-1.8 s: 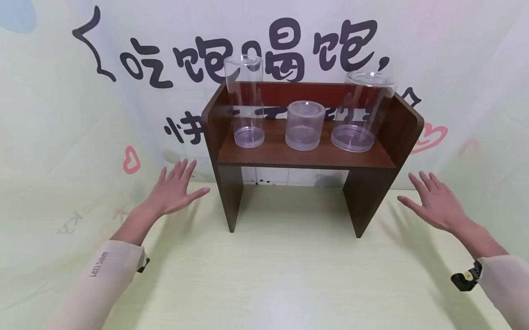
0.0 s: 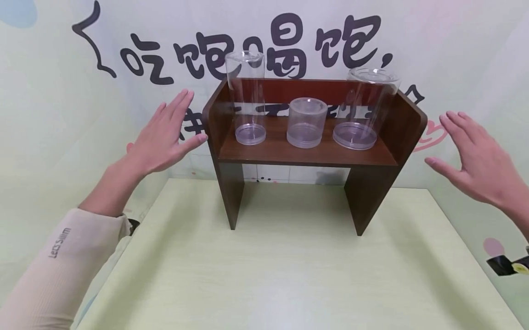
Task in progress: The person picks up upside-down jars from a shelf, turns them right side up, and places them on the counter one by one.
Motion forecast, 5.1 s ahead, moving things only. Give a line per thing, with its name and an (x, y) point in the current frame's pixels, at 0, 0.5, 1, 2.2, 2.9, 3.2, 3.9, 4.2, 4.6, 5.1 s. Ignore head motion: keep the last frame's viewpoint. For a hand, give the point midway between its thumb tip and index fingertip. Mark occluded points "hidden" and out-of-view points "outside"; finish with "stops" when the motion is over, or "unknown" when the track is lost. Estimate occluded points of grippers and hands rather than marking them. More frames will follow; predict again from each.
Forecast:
wide clear plastic jar: (365, 109) (365, 109) (365, 109) (364, 108) (365, 109) (370, 111) (385, 125) (383, 138) (378, 156) (363, 175)
left hand: (193, 114) (207, 110) (213, 110) (218, 113) (216, 116) (217, 116) (217, 118) (217, 118) (217, 117) (219, 123)
right hand: (426, 138) (410, 113) (385, 95) (351, 86) (351, 86) (355, 89) (378, 106) (386, 119) (386, 138) (376, 159)

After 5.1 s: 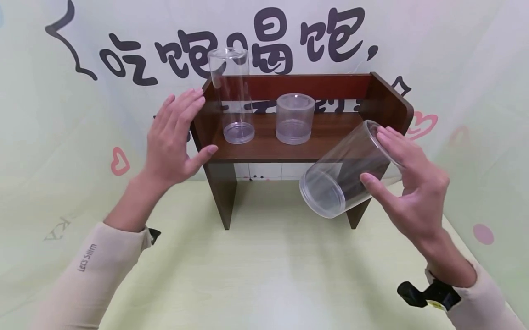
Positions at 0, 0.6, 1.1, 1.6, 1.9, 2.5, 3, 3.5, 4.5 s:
wide clear plastic jar: (351, 170) (334, 181) (325, 187) (317, 195) (311, 198) (285, 205) (259, 218) (233, 228) (196, 237)
left hand: (204, 122) (265, 177) (292, 197) (286, 203) (280, 204) (257, 206) (238, 212) (219, 218) (196, 229)
right hand: (363, 153) (355, 167) (349, 179) (340, 187) (335, 193) (346, 179) (375, 133) (379, 107) (371, 104)

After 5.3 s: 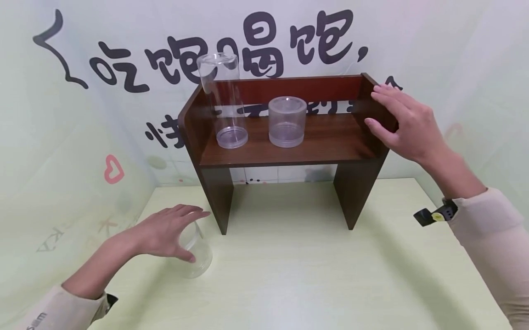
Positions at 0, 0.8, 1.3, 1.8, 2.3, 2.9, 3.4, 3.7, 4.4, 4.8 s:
tall narrow clear jar: (226, 101) (226, 101) (226, 101) (226, 101) (226, 101) (224, 100) (222, 98) (223, 100) (240, 125) (256, 154)
left hand: (196, 236) (221, 186) (208, 94) (208, 61) (218, 60) (216, 63) (213, 60) (213, 60) (230, 88) (247, 124)

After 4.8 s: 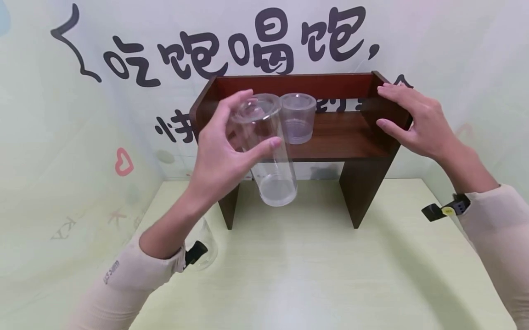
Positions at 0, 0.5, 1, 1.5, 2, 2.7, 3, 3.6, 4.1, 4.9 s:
tall narrow clear jar: (267, 149) (287, 170) (298, 177) (303, 182) (308, 187) (330, 190) (335, 194) (359, 205) (373, 223) (392, 229)
left hand: (258, 119) (269, 142) (266, 153) (264, 161) (264, 171) (252, 167) (244, 150) (227, 97) (223, 95) unknown
right hand: (370, 107) (364, 133) (332, 185) (326, 194) (334, 192) (359, 179) (362, 178) (363, 191) (369, 204) (386, 214)

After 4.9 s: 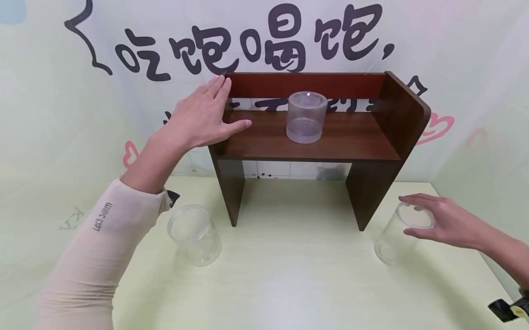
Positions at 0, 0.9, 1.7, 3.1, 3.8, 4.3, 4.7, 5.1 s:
tall narrow clear jar: (403, 233) (414, 235) stops
short frosted plastic jar: (306, 117) (306, 117) (306, 117) (306, 118) (307, 118) (311, 122) (313, 128) (319, 137)
right hand: (395, 217) (392, 213) (353, 158) (288, 116) (290, 111) (296, 114) (302, 118) (312, 127)

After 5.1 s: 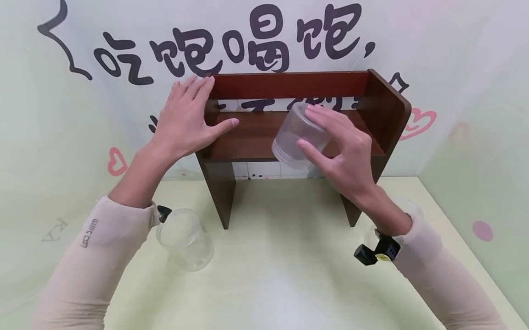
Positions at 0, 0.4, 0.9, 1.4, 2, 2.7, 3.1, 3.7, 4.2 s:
short frosted plastic jar: (302, 136) (309, 153) (319, 162) (318, 171) (308, 178) (292, 200) (283, 217) (274, 233) (268, 237)
left hand: (217, 101) (234, 109) (279, 153) (296, 173) (288, 178) (279, 196) (277, 210) (272, 225) (271, 233)
right hand: (296, 127) (310, 146) (327, 156) (324, 170) (317, 176) (322, 172) (339, 149) (364, 113) (367, 111)

